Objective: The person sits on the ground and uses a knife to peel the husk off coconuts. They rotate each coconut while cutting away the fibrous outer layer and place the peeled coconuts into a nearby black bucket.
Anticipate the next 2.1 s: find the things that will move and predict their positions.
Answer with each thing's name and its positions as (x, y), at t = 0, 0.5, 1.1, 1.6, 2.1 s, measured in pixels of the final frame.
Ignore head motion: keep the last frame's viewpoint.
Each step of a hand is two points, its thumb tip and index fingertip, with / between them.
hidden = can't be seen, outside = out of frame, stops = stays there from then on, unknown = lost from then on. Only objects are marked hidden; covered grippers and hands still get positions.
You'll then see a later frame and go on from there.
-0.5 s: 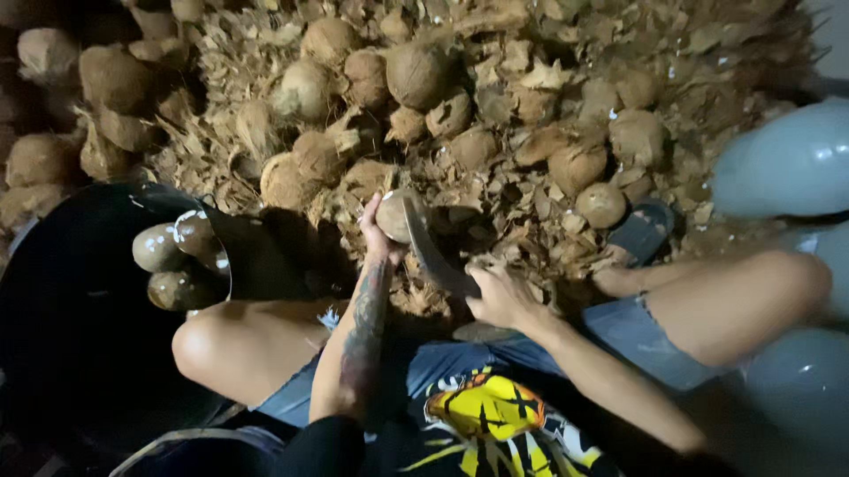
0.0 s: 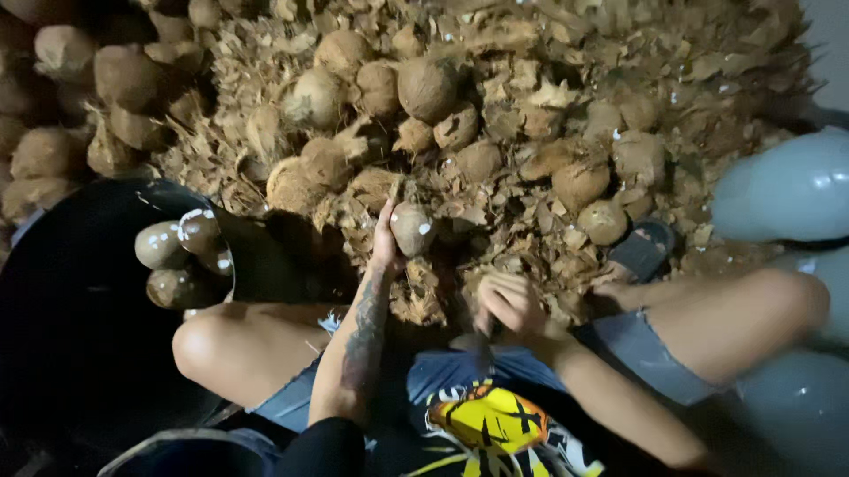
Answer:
peeled coconut: (413, 228) (422, 235) (420, 238) (423, 249) (423, 239)
large knife: (483, 342) (455, 309) (443, 302) (458, 284) (501, 234)
left hand: (396, 200)/(420, 205) (413, 202)/(426, 210) (407, 210)/(421, 212) (423, 213)/(430, 216) (404, 207)/(430, 206)
right hand: (471, 312)/(476, 311) (478, 338)/(485, 319) (465, 317)/(480, 305) (485, 323)/(487, 315) (494, 309)/(498, 313)

